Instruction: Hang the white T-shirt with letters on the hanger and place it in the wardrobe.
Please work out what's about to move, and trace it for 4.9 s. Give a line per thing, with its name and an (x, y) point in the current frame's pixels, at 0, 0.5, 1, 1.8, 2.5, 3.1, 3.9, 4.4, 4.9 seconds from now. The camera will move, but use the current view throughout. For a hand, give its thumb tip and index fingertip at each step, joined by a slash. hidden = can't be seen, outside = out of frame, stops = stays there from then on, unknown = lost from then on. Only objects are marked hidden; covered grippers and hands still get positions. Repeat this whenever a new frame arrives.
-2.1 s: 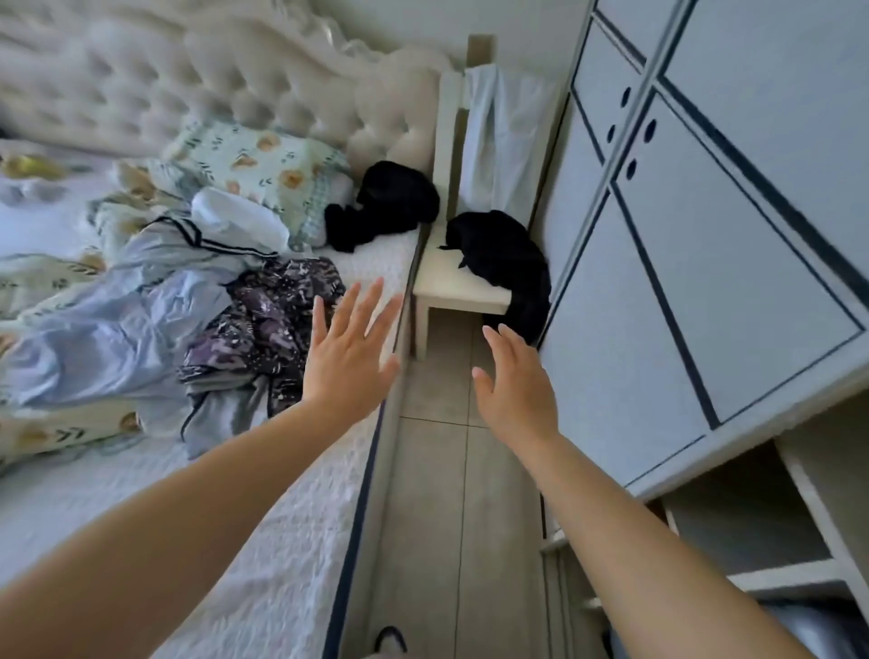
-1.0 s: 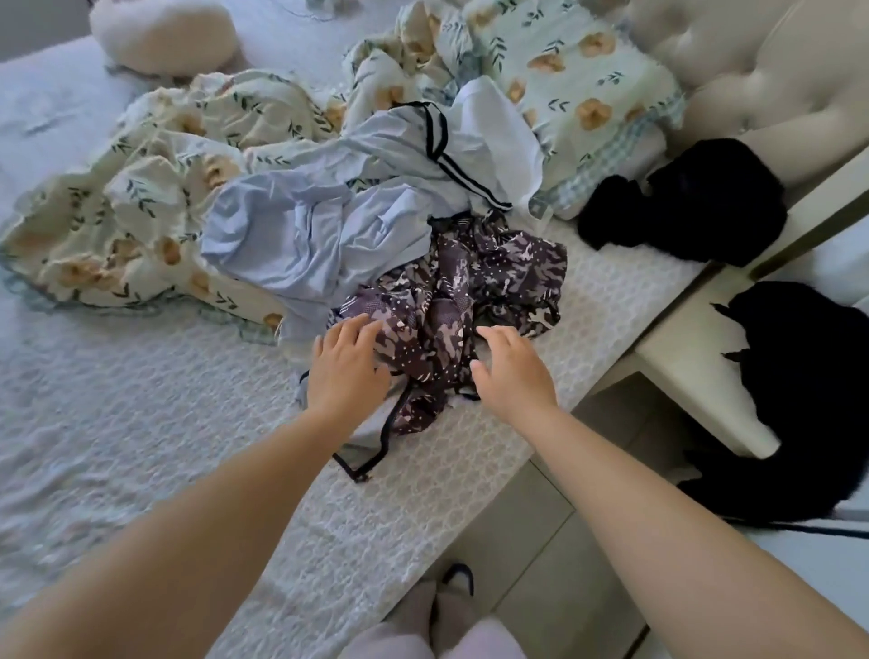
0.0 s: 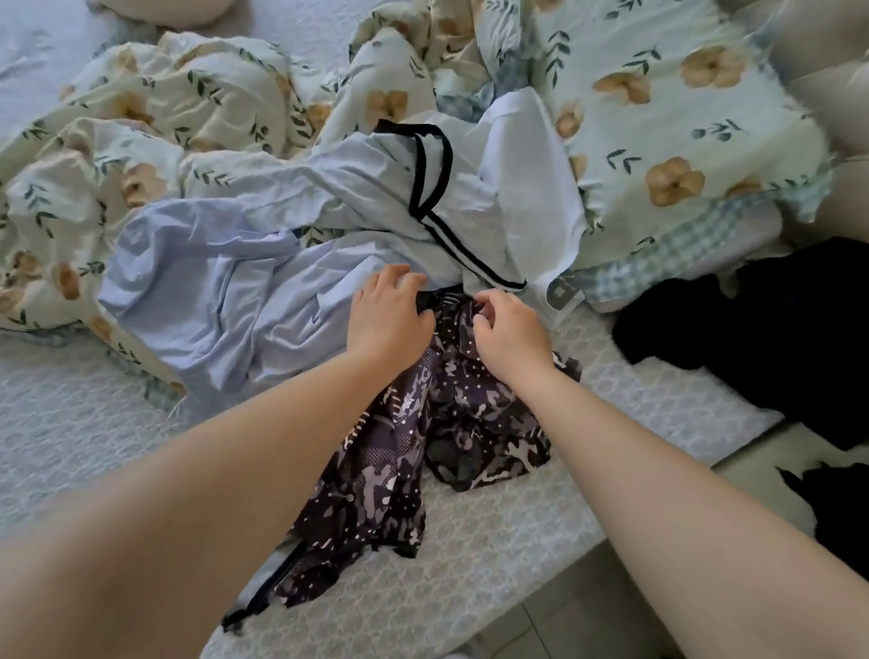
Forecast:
white T-shirt with red letters and black trim: (387, 190) (387, 190) (421, 212) (322, 398) outside outside hidden hidden hidden
left hand: (425, 304)/(421, 269) (428, 221)/(406, 202) (439, 258)/(430, 259) (307, 432)/(340, 398) unknown
right hand: (482, 310)/(476, 291) (469, 219)/(483, 187) (440, 294)/(449, 290) (310, 535)/(303, 570) outside unknown

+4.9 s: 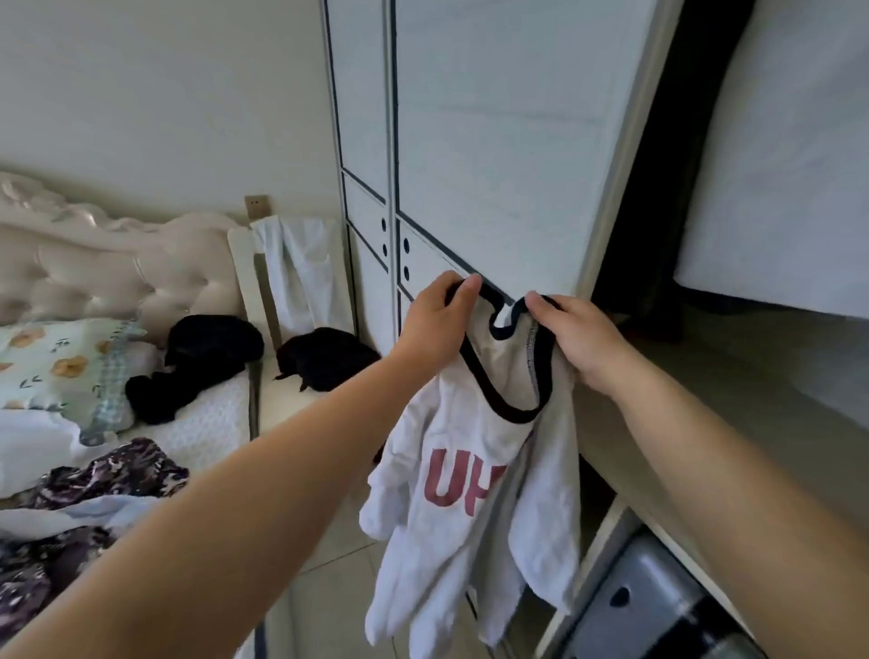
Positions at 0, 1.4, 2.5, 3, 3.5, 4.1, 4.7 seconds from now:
white T-shirt with red letters and black trim: (475, 476) outside outside outside outside outside outside
left hand: (477, 275)/(476, 305) outside unknown
right hand: (516, 292)/(502, 319) outside unknown

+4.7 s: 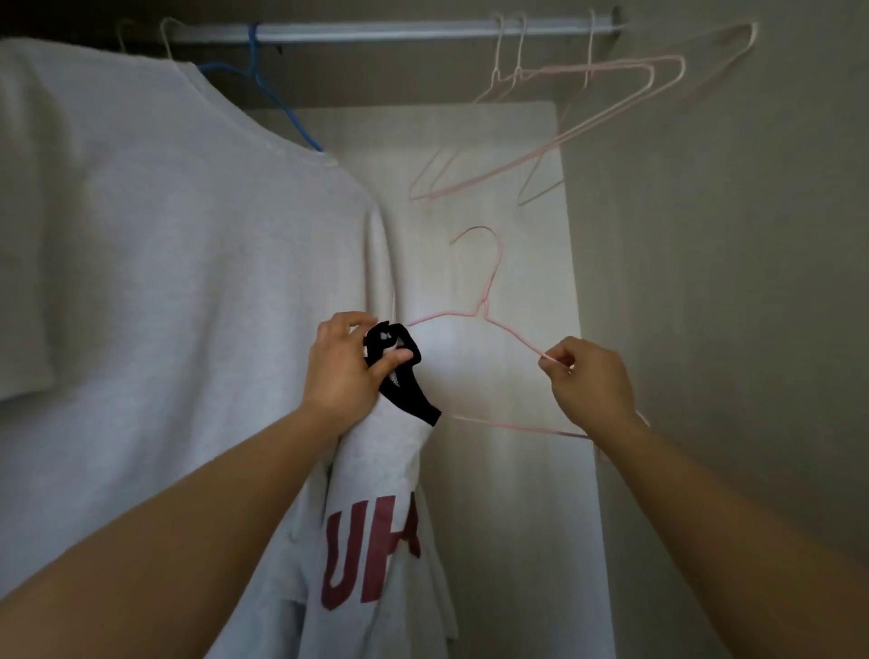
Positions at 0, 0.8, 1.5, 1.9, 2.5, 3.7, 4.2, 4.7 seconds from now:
white T-shirt with red letters and black trim: (373, 537) outside outside outside outside outside outside outside
pink wire hanger: (482, 364) (503, 633) (552, 657) outside outside outside outside outside
left hand: (404, 348)/(381, 328) (408, 542)/(397, 569) (393, 630)/(412, 658) (378, 599)/(406, 599) (366, 575)/(397, 570) (431, 623)/(408, 650) (422, 605)/(429, 598) (377, 605)/(388, 601)
right hand: (545, 357)/(544, 365) (515, 545)/(498, 576) (603, 607)/(578, 628) (594, 613)/(573, 641) (567, 624)/(550, 658) (507, 588)/(492, 611) (480, 607)/(475, 610) outside

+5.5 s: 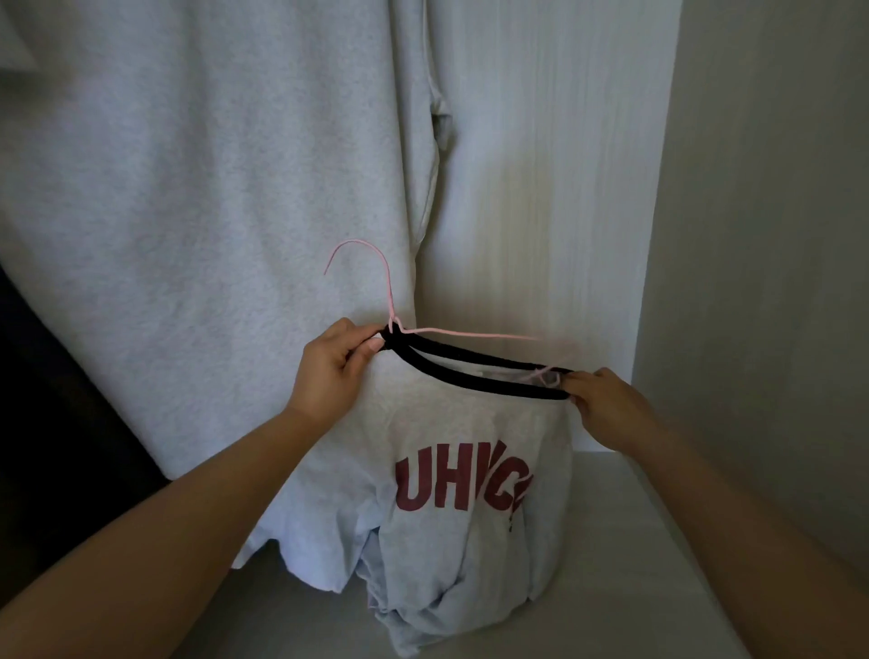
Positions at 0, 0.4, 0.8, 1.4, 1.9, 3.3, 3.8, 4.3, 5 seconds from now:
white T-shirt with red letters and black trim: (448, 489) (454, 489) (462, 494) (485, 507) (480, 486) (480, 473) (497, 397) (546, 285) (469, 157)
pink wire hanger: (405, 370) (418, 391) (446, 392) (465, 397) (520, 341) (489, 321) (526, 211) outside outside
left hand: (371, 335)/(389, 326) (390, 359)/(399, 349) (432, 354)/(438, 347) (443, 355)/(458, 345) (375, 334)/(388, 345) (397, 302)/(400, 322) (430, 190)/(445, 195) (511, 49)/(480, 13) (574, 133)/(421, 38)
right hand: (573, 391)/(549, 385) (581, 376)/(557, 374) (521, 355)/(500, 360) (508, 346)/(501, 367) (564, 319)/(559, 328) (593, 312)/(591, 331) (650, 238)/(638, 261) outside/(678, 19) outside

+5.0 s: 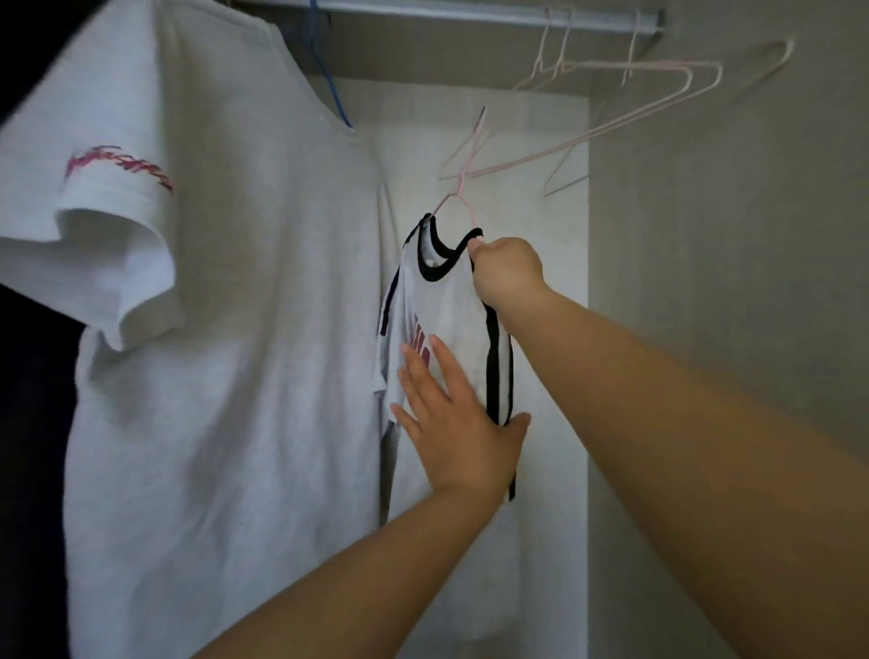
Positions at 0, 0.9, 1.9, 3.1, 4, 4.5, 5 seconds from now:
white T-shirt with red letters and black trim: (451, 414) (408, 217) (362, 210) (362, 274) (362, 274) (362, 274) hidden
pink wire hanger: (452, 245) (452, 52) (370, 75) (373, 85) hidden hidden hidden
left hand: (526, 401)/(424, 338) (422, 166)/(390, 78) (366, 151)/(347, 72) (382, 312)/(369, 287) (339, 636)/(342, 551) outside unknown
right hand: (476, 239)/(483, 269) (468, 36)/(466, 67) (379, 73)/(378, 80) (417, 276)/(428, 240) (386, 634)/(400, 562) outside unknown

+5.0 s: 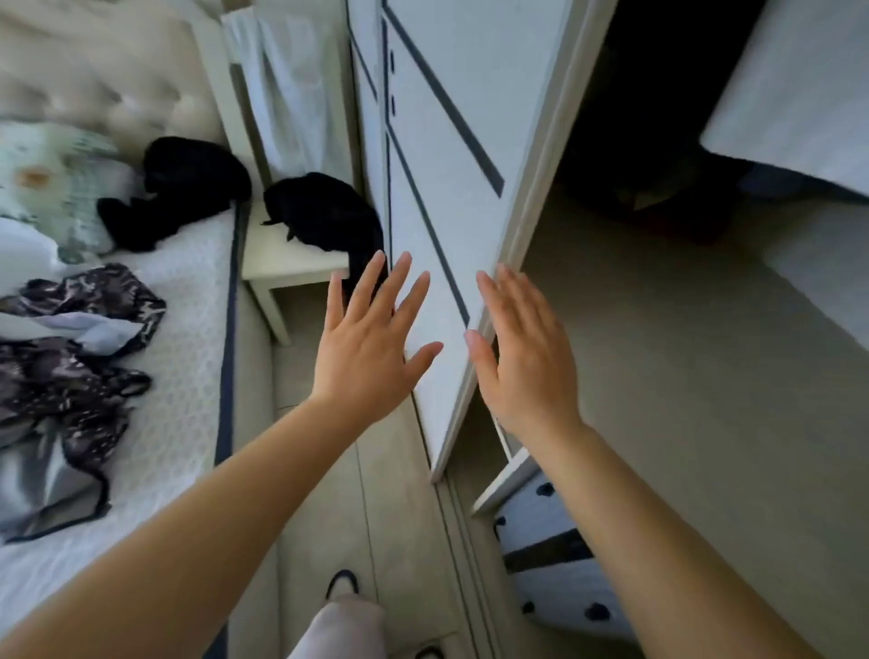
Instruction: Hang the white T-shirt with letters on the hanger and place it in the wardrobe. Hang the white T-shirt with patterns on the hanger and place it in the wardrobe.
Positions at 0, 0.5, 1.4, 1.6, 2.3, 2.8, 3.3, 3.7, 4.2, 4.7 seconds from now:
white T-shirt with grey neck label: (30, 255) (30, 255) (30, 255) (30, 255) (30, 255) (30, 255) (30, 255) outside outside outside
left hand: (442, 339)/(420, 266) (189, 337)/(153, 287) (33, 303)/outside (21, 285)/outside (30, 241)/outside (63, 236)/(36, 228) (68, 254)/(40, 251) (70, 273)/(46, 277) (52, 264)/(16, 263) outside
right hand: (465, 327)/(479, 270) (216, 323)/(222, 277) (37, 260)/(25, 237) (50, 269)/(27, 255) (48, 230)/(43, 220) (73, 234)/(69, 229) (86, 249)/(84, 249) (79, 270)/(78, 271) (28, 255)/(32, 251) outside

